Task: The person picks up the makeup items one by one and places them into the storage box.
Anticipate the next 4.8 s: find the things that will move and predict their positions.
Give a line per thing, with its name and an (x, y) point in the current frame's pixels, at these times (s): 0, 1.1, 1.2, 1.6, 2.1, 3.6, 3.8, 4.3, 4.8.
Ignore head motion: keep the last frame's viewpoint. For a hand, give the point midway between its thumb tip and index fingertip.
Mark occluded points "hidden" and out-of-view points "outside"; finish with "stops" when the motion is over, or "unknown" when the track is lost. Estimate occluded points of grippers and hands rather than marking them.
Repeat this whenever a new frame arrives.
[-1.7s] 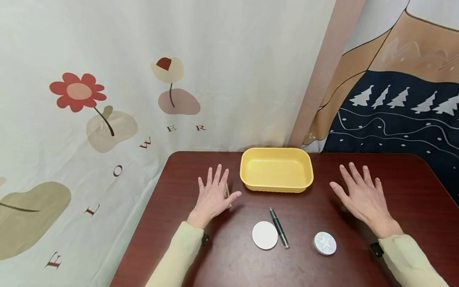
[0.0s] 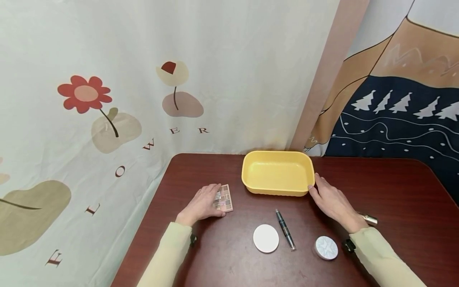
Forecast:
square eyeshadow palette: (222, 199) (251, 172) (255, 171) (264, 170) (267, 172) (264, 179) stops
left hand: (216, 200) (246, 172) (250, 171) (260, 170) (264, 173) (263, 171) (257, 166) (245, 170) (245, 173)

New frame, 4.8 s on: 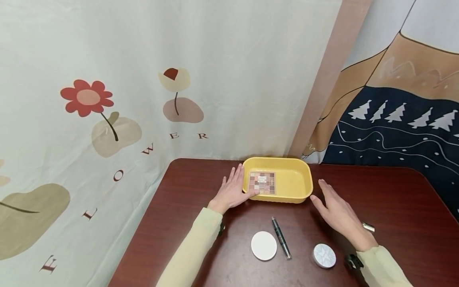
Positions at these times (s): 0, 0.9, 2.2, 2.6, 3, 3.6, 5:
round pink powder puff: (264, 246) (264, 246) (263, 246) (264, 247) (267, 247) (278, 233) (289, 186)
right hand: (310, 188) (290, 207) (253, 249) (255, 248) (258, 247) (269, 233) (282, 189)

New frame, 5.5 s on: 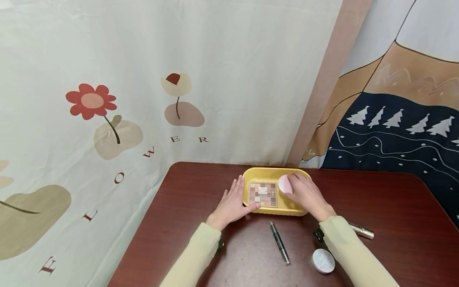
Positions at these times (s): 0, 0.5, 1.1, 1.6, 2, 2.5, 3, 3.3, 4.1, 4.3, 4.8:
round silver-white powder jar: (323, 261) (323, 261) (323, 261) (323, 261) (323, 261) (323, 261) (323, 261) (323, 261) (323, 261) (324, 261) (320, 251)
right hand: (281, 185) (279, 188) (278, 190) (281, 184) (285, 187) (293, 200) (305, 216) (307, 231) (307, 262) (310, 263) (307, 253)

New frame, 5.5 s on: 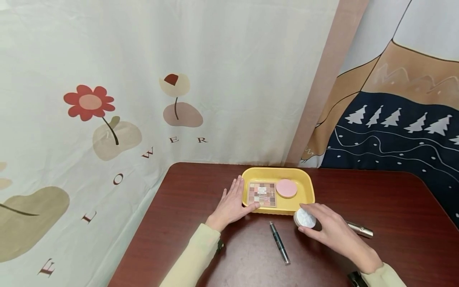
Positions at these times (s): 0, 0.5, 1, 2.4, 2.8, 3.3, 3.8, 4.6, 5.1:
round silver-white powder jar: (305, 218) (297, 202) (291, 195) (285, 199) (285, 203) stops
right hand: (294, 217) (287, 200) (282, 193) (278, 200) (278, 199) (288, 181) (307, 186) (333, 200) (340, 214)

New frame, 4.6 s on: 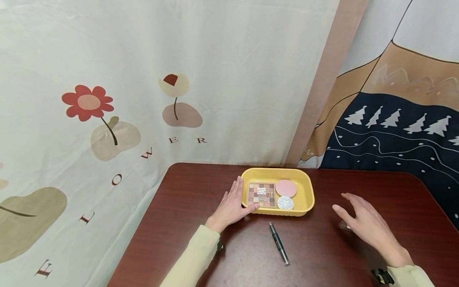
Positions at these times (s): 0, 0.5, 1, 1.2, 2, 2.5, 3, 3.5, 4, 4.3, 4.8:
clear and gold cosmetic tube: (346, 226) (351, 227) (355, 227) (356, 227) (351, 222) (334, 207) (301, 190) (275, 191) (262, 202) (263, 207) hidden
right hand: (332, 201) (340, 214) (345, 225) (346, 228) (341, 223) (322, 209) (291, 193) (265, 191) (253, 205) (253, 208) (253, 204)

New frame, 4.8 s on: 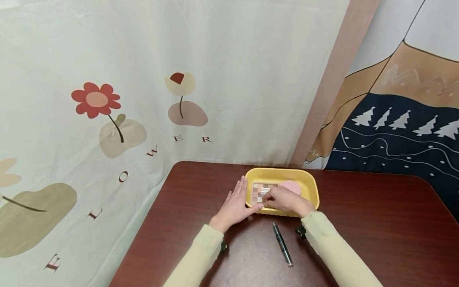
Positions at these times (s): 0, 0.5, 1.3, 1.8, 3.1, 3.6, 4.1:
dark green makeup pen: (283, 244) (283, 244) (283, 244) (283, 244) (281, 243) (288, 237) (296, 219)
right hand: (257, 203) (264, 192) (270, 204) (274, 226) (276, 247) (279, 239) (289, 219)

